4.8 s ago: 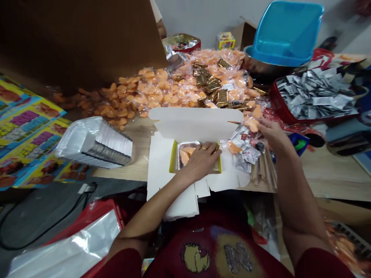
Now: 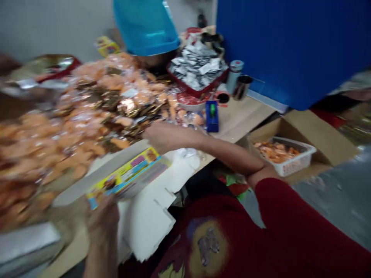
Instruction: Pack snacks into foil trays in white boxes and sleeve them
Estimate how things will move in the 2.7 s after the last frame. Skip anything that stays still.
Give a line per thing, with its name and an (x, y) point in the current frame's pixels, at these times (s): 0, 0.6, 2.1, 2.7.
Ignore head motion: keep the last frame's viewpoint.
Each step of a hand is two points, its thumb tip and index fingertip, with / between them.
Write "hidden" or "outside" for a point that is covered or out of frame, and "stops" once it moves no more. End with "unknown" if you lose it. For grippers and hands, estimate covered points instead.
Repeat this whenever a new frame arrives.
white snack box with yellow and blue print: (125, 177) (134, 173) (130, 176) (135, 170)
right hand: (150, 148)/(150, 145) (152, 160)/(143, 150) (151, 162)/(127, 162) (192, 119)/(192, 103)

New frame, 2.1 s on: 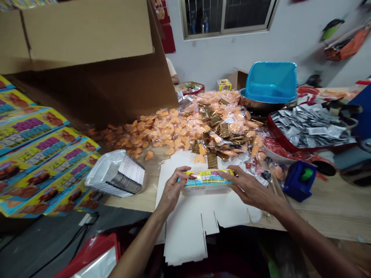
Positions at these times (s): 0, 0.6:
left hand: (184, 178)/(188, 180) (215, 183)/(221, 173)
right hand: (232, 184)/(219, 172) (284, 171)/(293, 156)

